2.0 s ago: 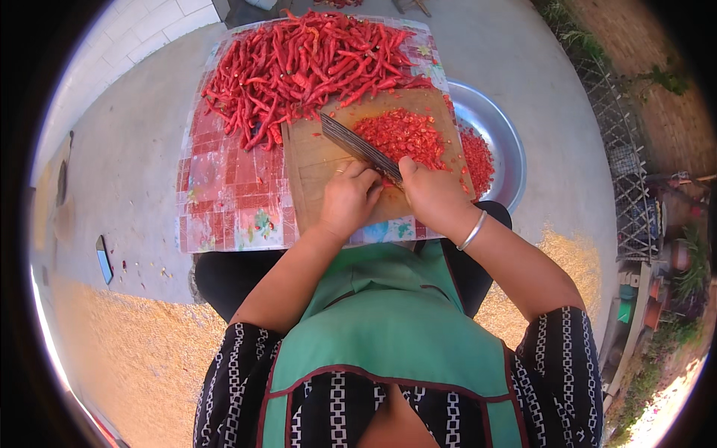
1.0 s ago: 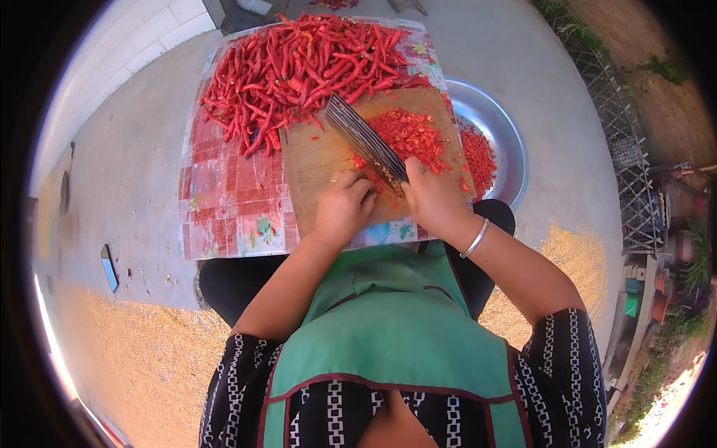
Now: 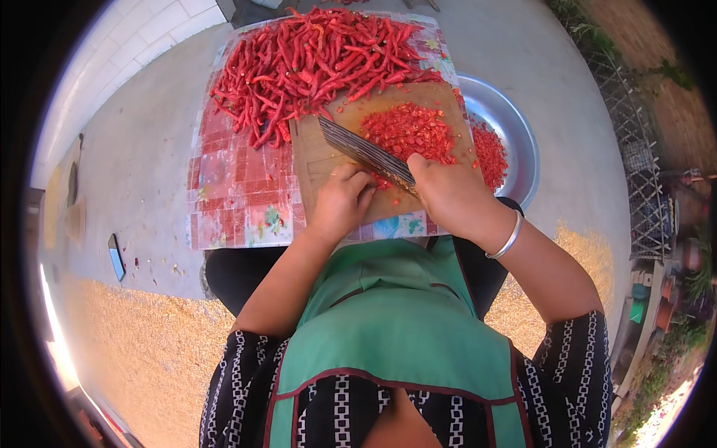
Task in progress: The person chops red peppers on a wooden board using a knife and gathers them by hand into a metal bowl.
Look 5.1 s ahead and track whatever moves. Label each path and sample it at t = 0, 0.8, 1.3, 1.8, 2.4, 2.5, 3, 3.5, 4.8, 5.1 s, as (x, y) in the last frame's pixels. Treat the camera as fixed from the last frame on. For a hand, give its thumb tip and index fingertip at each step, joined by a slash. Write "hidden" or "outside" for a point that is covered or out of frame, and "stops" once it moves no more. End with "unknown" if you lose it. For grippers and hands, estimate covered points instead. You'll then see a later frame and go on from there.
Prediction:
cleaver with dark striped blade: (369, 152) (366, 165) (356, 162) (354, 159) (371, 161) (390, 148) (525, 125) (413, 145) (382, 148) (382, 148)
heap of chopped red pepper: (410, 133) (410, 133) (410, 133) (410, 133) (422, 133) (433, 130) (505, 160) (505, 160) hidden hidden
bunch of whole red peppers: hidden hidden hidden hidden hidden hidden hidden hidden (320, 70) (300, 70)
left hand: (371, 190)/(372, 182) (365, 191)/(363, 183) (361, 191)/(361, 183) (357, 190)/(356, 183) (344, 184)/(341, 172) (356, 167)/(347, 147) (488, 108)/(476, 87) (298, 163)/(294, 154) (267, 118)/(272, 109) (277, 125)/(295, 122)
right hand: (423, 186)/(424, 176) (421, 190)/(421, 182) (414, 193)/(416, 186) (408, 194)/(409, 187) (400, 192)/(409, 181) (410, 184)/(418, 175) (516, 162)/(521, 155) (453, 185)/(435, 167) (314, 72)/(308, 71) (287, 73)/(282, 70)

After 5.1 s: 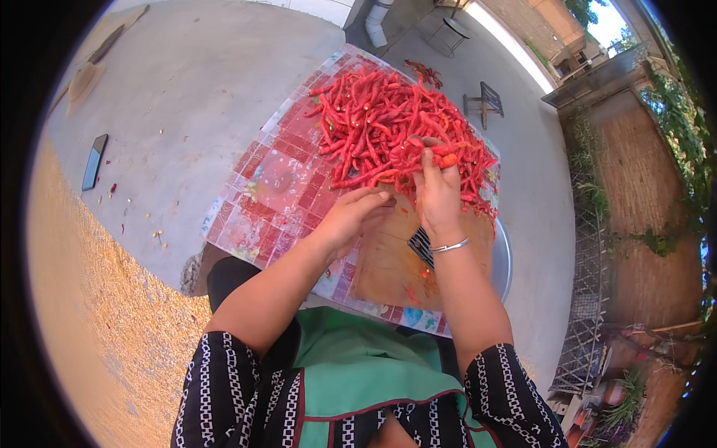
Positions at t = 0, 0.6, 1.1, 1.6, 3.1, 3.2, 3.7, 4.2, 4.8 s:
bunch of whole red peppers: (435, 158) (366, 195) (363, 196) (373, 198) (366, 210) (368, 208) (355, 201) (328, 177) (363, 189)
left hand: (379, 184)/(387, 188) (356, 165)/(369, 156) (368, 175)/(377, 161) (371, 167)/(387, 161) (362, 214)/(358, 198) (361, 212)/(358, 196) (368, 180)/(371, 181) (348, 160)/(340, 163) (384, 183)/(382, 169)
right hand: (424, 152)/(417, 143) (386, 206)/(388, 188) (407, 195)/(411, 185) (392, 200)/(392, 188) (387, 213)/(393, 207) (390, 212)/(396, 207) (391, 210)/(393, 199) (427, 189)/(437, 174) (395, 195)/(403, 176)

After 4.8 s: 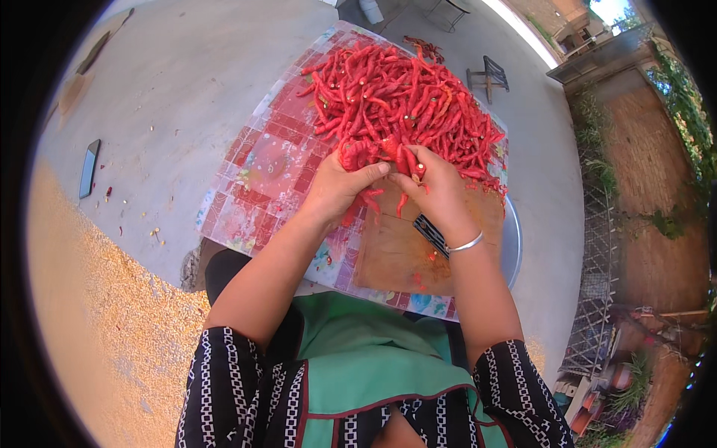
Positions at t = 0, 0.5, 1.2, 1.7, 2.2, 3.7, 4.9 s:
bunch of whole red peppers: (361, 170) (351, 166) (350, 168) (314, 150) (333, 156) (308, 148) (340, 166)
left hand: (383, 163)/(380, 147) (370, 153)/(367, 141) (371, 158)/(371, 143) (333, 134)/(333, 131) (347, 142)/(347, 135) (326, 129)/(329, 121) (354, 152)/(356, 131)
right hand: (395, 175)/(404, 154) (393, 177)/(387, 160) (379, 167)/(380, 153) (405, 141)/(423, 123) (419, 143)/(420, 139) (392, 137)/(399, 130) (360, 178)/(371, 187)

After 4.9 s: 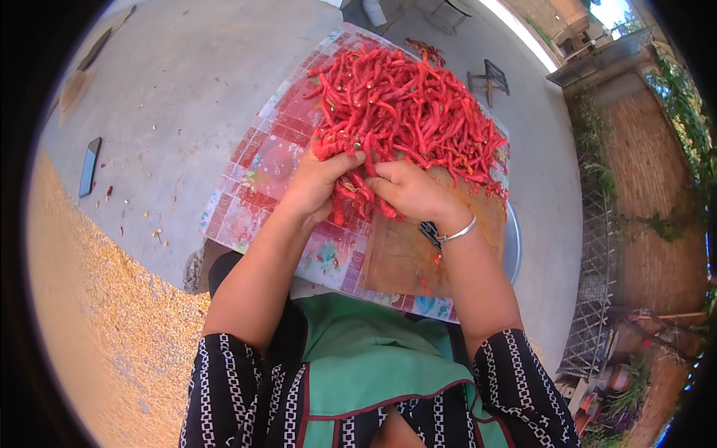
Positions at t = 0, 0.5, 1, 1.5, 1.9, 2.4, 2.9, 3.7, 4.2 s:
bunch of whole red peppers: (347, 170) (286, 134) (283, 141) (330, 153) (331, 155) (334, 161) (324, 164) (313, 154) (342, 169)
left hand: (363, 156)/(364, 136) (297, 109)/(300, 100) (288, 113)/(287, 113) (344, 130)/(340, 114) (345, 132)/(341, 122) (358, 162)/(358, 138) (342, 142)/(343, 138) (326, 131)/(326, 120) (357, 149)/(357, 138)
right hand: (367, 182)/(377, 191) (407, 147)/(409, 140) (395, 197)/(395, 187) (364, 149)/(372, 144) (349, 161)/(359, 153) (344, 157)/(340, 139) (338, 180)/(340, 167) (404, 159)/(418, 142) (421, 154)/(425, 149)

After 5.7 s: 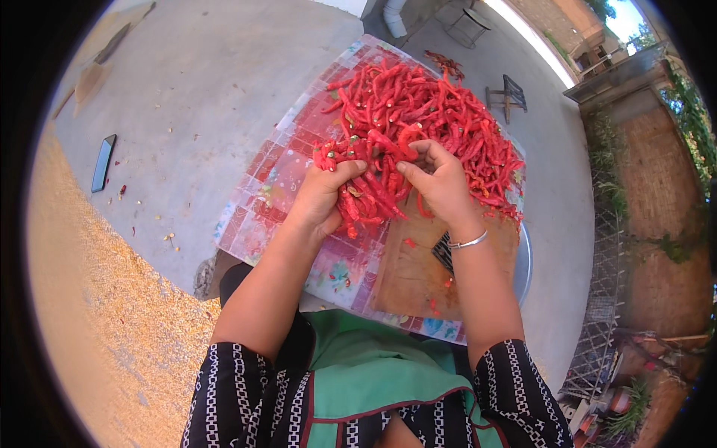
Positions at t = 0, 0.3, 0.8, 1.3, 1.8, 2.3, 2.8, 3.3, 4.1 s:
cleaver with dark striped blade: (445, 251) (445, 251) (445, 251) (476, 265) (494, 226) (500, 228) (500, 228) (514, 233) (507, 237)
bunch of whole red peppers: (354, 183) (363, 189) (358, 188) (329, 186) (458, 246) (468, 259) (477, 258) (474, 261) (478, 264)
left hand: (364, 161)/(366, 146) (372, 168)/(374, 152) (376, 167)/(368, 141) (348, 200)/(346, 145) (454, 254)/(464, 228) (471, 261)/(478, 230) (469, 266)/(474, 254) (470, 274)/(475, 269) (475, 274)/(478, 267)
right hand: (399, 164)/(403, 152) (390, 184)/(384, 168) (383, 180)/(373, 178) (471, 289)/(481, 267) (504, 265)/(511, 248) (488, 246)/(490, 232) (501, 253)/(506, 237) (525, 280)/(531, 263) (513, 288)/(519, 282)

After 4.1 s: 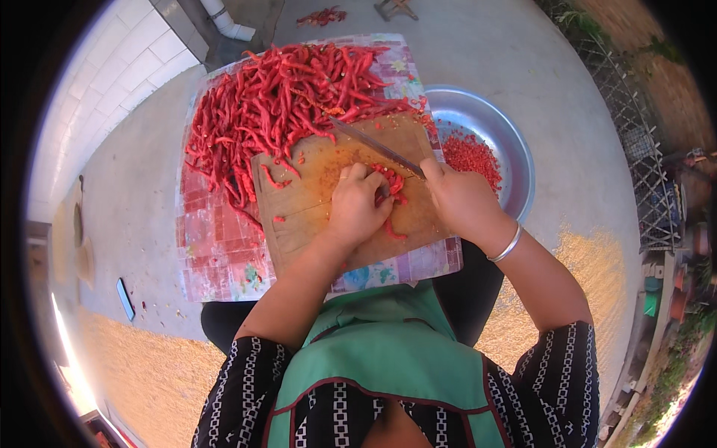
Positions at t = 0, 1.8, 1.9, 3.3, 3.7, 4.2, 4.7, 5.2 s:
cleaver with dark striped blade: (376, 144) (372, 156) (376, 164) (369, 148) (353, 158) stops
left hand: (388, 200)/(382, 192) (388, 198)/(380, 191) (387, 198)/(379, 191) (383, 195)/(378, 188) (385, 199)/(378, 191) (390, 210)/(376, 183) (379, 215)/(369, 187) (376, 214)/(366, 202)
right hand: (436, 190)/(436, 180) (434, 197)/(434, 185) (437, 200)/(437, 188) (417, 191)/(421, 180) (402, 187)/(405, 175) (394, 179)/(395, 174) (395, 178)/(395, 172) (397, 184)/(398, 178)

